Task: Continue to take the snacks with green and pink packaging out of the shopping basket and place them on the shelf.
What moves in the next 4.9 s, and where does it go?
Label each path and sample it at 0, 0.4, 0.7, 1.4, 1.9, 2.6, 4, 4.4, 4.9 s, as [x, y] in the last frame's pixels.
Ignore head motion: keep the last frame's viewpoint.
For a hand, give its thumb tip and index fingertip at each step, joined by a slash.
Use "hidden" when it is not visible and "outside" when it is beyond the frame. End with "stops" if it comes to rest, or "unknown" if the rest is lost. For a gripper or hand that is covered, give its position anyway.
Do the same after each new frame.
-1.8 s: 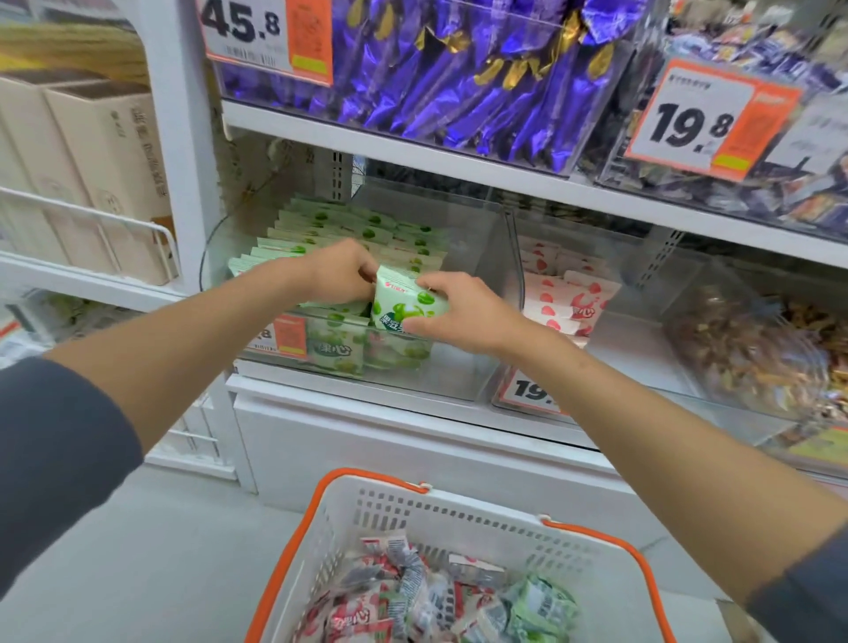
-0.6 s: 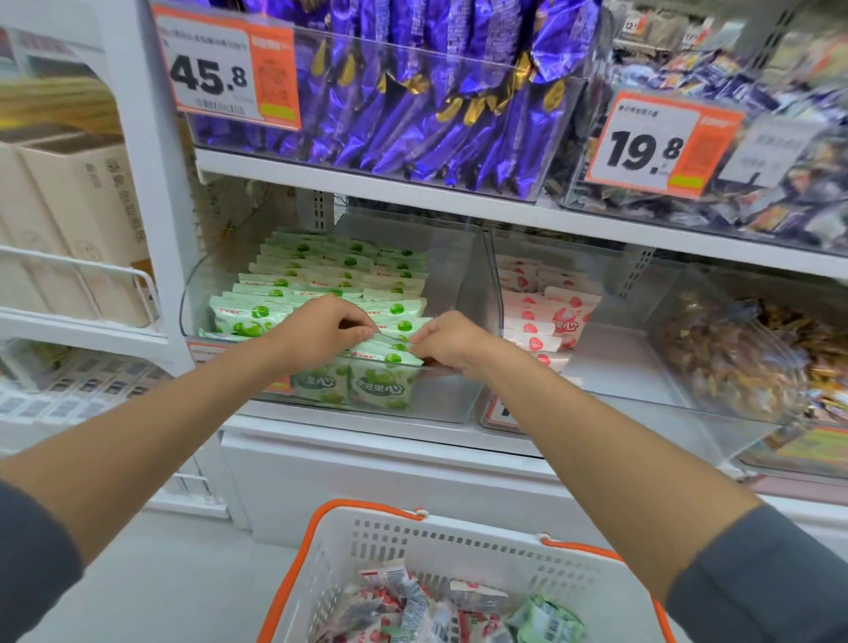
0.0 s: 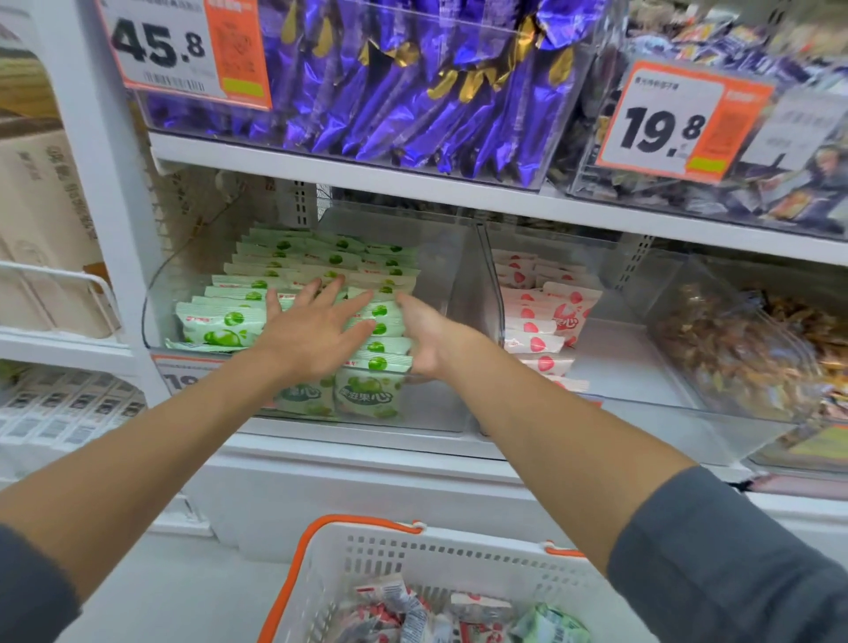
green snack packet: [551, 627] [551, 627] [551, 627] [551, 627] [551, 627] [539, 642] [468, 406] [444, 278] [445, 256]
left hand: [373, 316]/[372, 286] [370, 316]/[370, 282] [384, 292]/[379, 259] [379, 295]/[377, 269] [374, 360]/[372, 380] [421, 594]/[414, 617] [487, 483]/[474, 441] [367, 274]/[366, 261] [411, 273]/[400, 250]
right hand: [391, 304]/[357, 328] [377, 305]/[354, 353] [443, 259]/[423, 290] [390, 294]/[348, 346] [427, 349]/[419, 365] outside/[548, 615] [482, 435]/[474, 412] [457, 281]/[450, 269] [448, 261]/[442, 242]

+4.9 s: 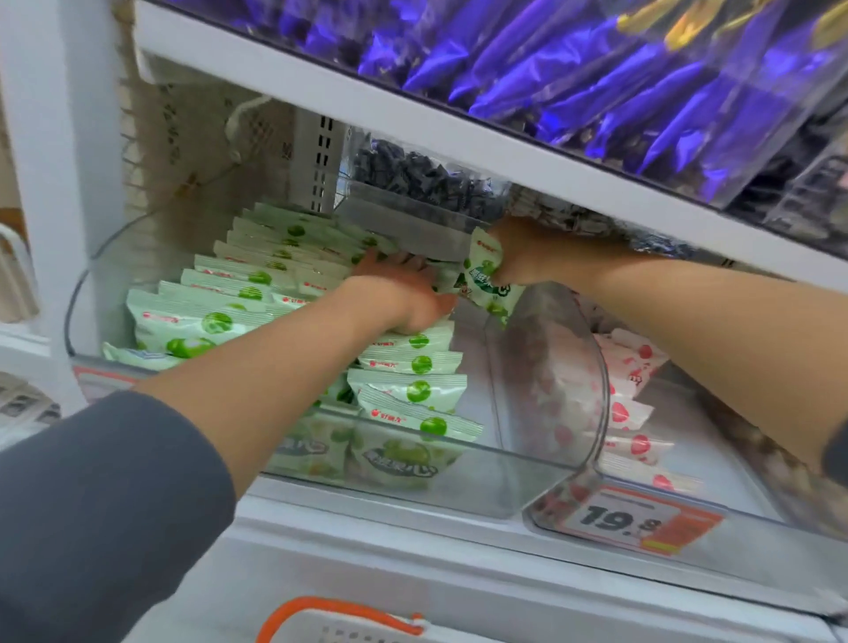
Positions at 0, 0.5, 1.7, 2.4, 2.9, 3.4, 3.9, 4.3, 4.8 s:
green snack packet: [488, 276] [478, 295] [476, 292] [466, 288] stops
left hand: [457, 291]/[441, 260] [459, 290]/[438, 260] [457, 293]/[451, 265] [480, 359]/[473, 355] outside outside outside outside outside
right hand: [499, 283]/[492, 258] [486, 316]/[483, 273] [517, 267]/[498, 274] [520, 357]/[500, 352] outside outside outside outside outside

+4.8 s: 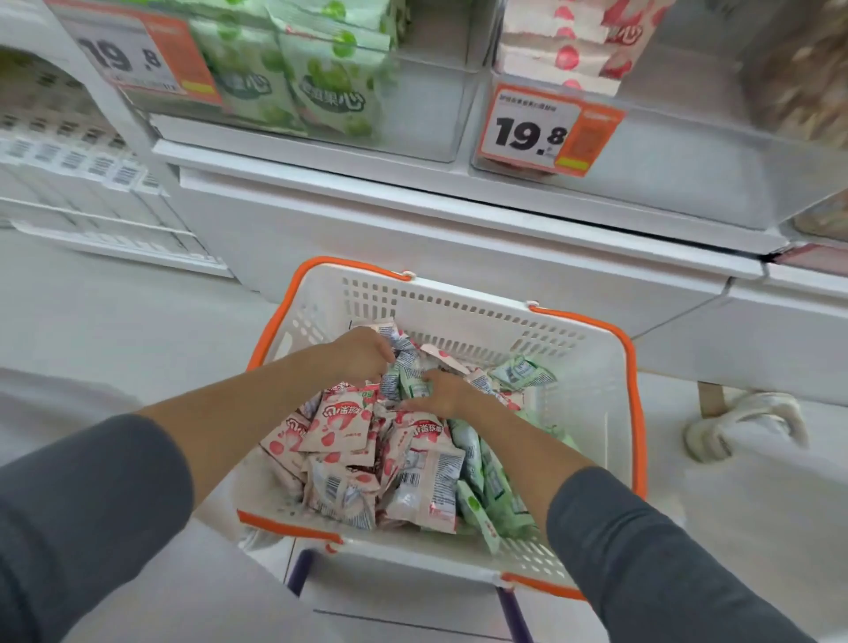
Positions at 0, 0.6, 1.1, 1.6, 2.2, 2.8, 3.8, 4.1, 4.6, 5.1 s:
green snack packet: [411, 379] [398, 174] outside outside outside outside outside stops
pink snack packet: [447, 359] [447, 359] [447, 359] [447, 359] [447, 359] [447, 359] [447, 359] [437, 356] [462, 315] [592, 146]
left hand: [379, 369]/[387, 368] [429, 244]/[417, 236] outside outside outside outside [382, 173]/[372, 169] [355, 319]/[355, 320] [461, 360]/[468, 309] [640, 115]/[614, 149]
right hand: [399, 405]/[424, 378] [418, 165]/[420, 163] outside outside outside outside [423, 144]/[405, 146] [445, 359]/[450, 339] [486, 312]/[480, 318] [626, 179]/[622, 147]

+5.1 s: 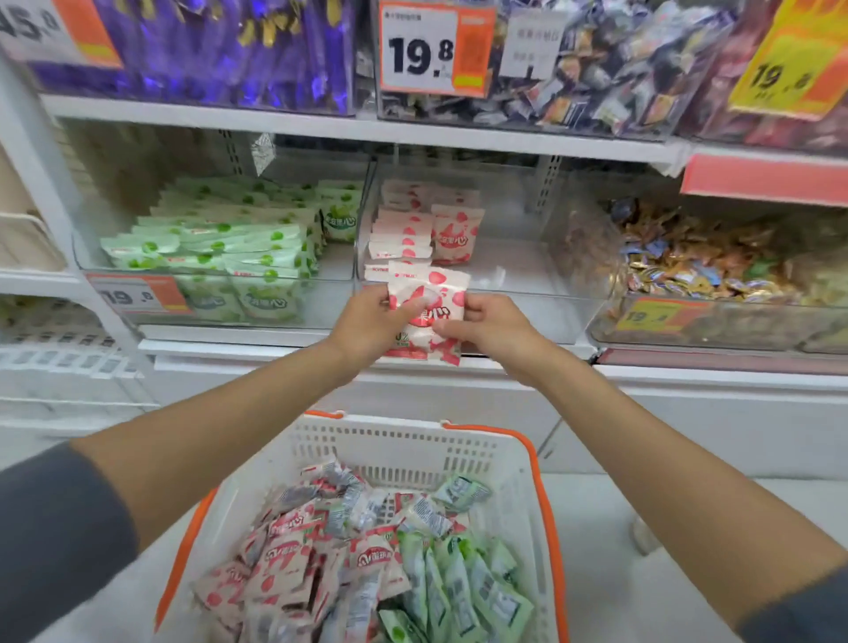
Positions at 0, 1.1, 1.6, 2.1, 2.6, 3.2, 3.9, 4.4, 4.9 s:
pink snack packet: [427, 313] [448, 242] [454, 228] stops
pink snack packet: [424, 516] [424, 516] [424, 516] [414, 492] [412, 406] [477, 221] [452, 261] [456, 244] [456, 244]
left hand: [431, 299]/[426, 317] [419, 226]/[417, 229] [387, 434]/[386, 437] [361, 505]/[355, 484] [409, 386]/[425, 412] [420, 235]/[423, 230] [420, 254]/[423, 244] [399, 451]/[401, 446] [352, 504]/[361, 496]
right hand: [436, 332]/[432, 315] [464, 244]/[466, 251] [428, 418]/[412, 419] [424, 488]/[421, 486] [414, 382]/[428, 402] [487, 223]/[493, 213] [462, 253]/[480, 219] [438, 437]/[425, 432] [409, 511]/[419, 513]

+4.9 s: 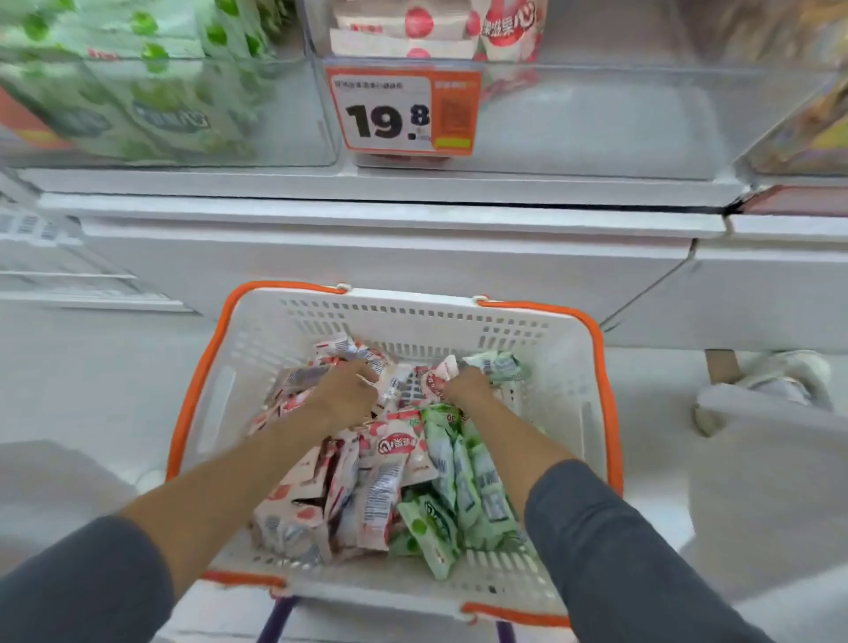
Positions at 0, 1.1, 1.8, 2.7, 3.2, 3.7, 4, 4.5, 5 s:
pink snack packet: [441, 378] [512, 2] [496, 29] [499, 41] [499, 24] [509, 6] stops
pink snack packet: [398, 445] [398, 445] [398, 445] [398, 445] [398, 445] [398, 445] [398, 445] [385, 372] [459, 202]
left hand: [366, 391]/[377, 381] outside [407, 22]/[426, 13] [410, 18]/outside outside [385, 181]/[386, 171] [283, 338]/[292, 335] [343, 363]/[342, 374] [427, 199]/[413, 209]
right hand: [436, 388]/[448, 388] outside [502, 18]/outside [469, 36]/[514, 18] outside/[514, 6] [439, 135]/[415, 128] [411, 388]/[398, 386] [408, 372]/[419, 358] [500, 229]/[526, 212]

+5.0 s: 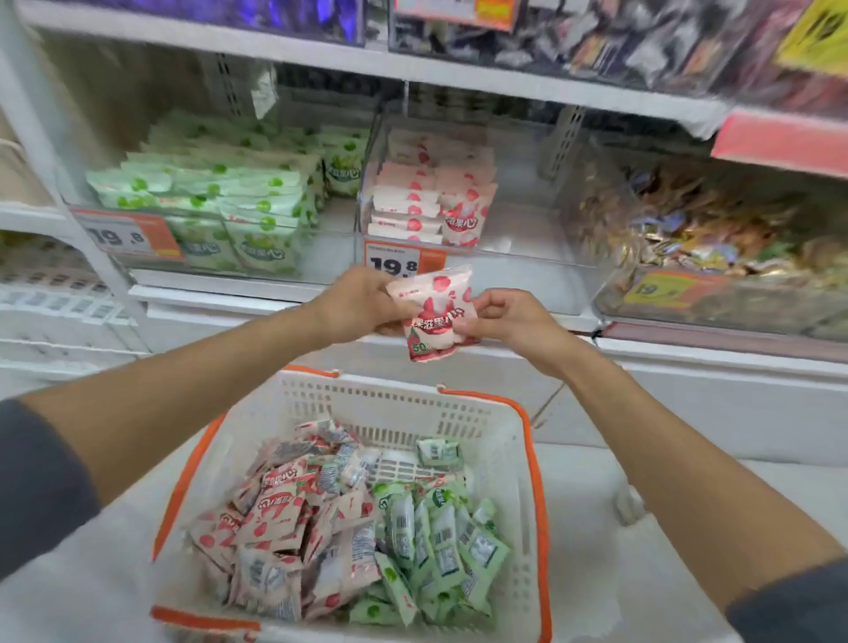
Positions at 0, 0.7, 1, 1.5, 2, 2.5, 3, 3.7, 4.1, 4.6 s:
pink snack packet: [433, 314] [463, 229] [462, 230] [468, 215] stops
pink snack packet: [274, 512] [274, 512] [274, 512] [274, 512] [291, 512] [407, 321] [492, 190] [459, 231] stops
left hand: [415, 311]/[408, 316] [446, 197]/[444, 200] [447, 190]/[443, 187] [334, 413]/[337, 407] [288, 472]/[299, 474] [393, 343]/[390, 331] [471, 175]/[471, 178] [429, 198]/[437, 191] [386, 286]/[383, 286] unknown
right hand: [455, 331]/[469, 322] [471, 251]/[473, 242] [475, 245]/[485, 236] [378, 398]/[369, 393] [388, 453]/[376, 452] [412, 352]/[422, 339] [506, 215]/[509, 216] [467, 254]/[482, 250] [428, 274]/[426, 277] [338, 469]/[345, 484]

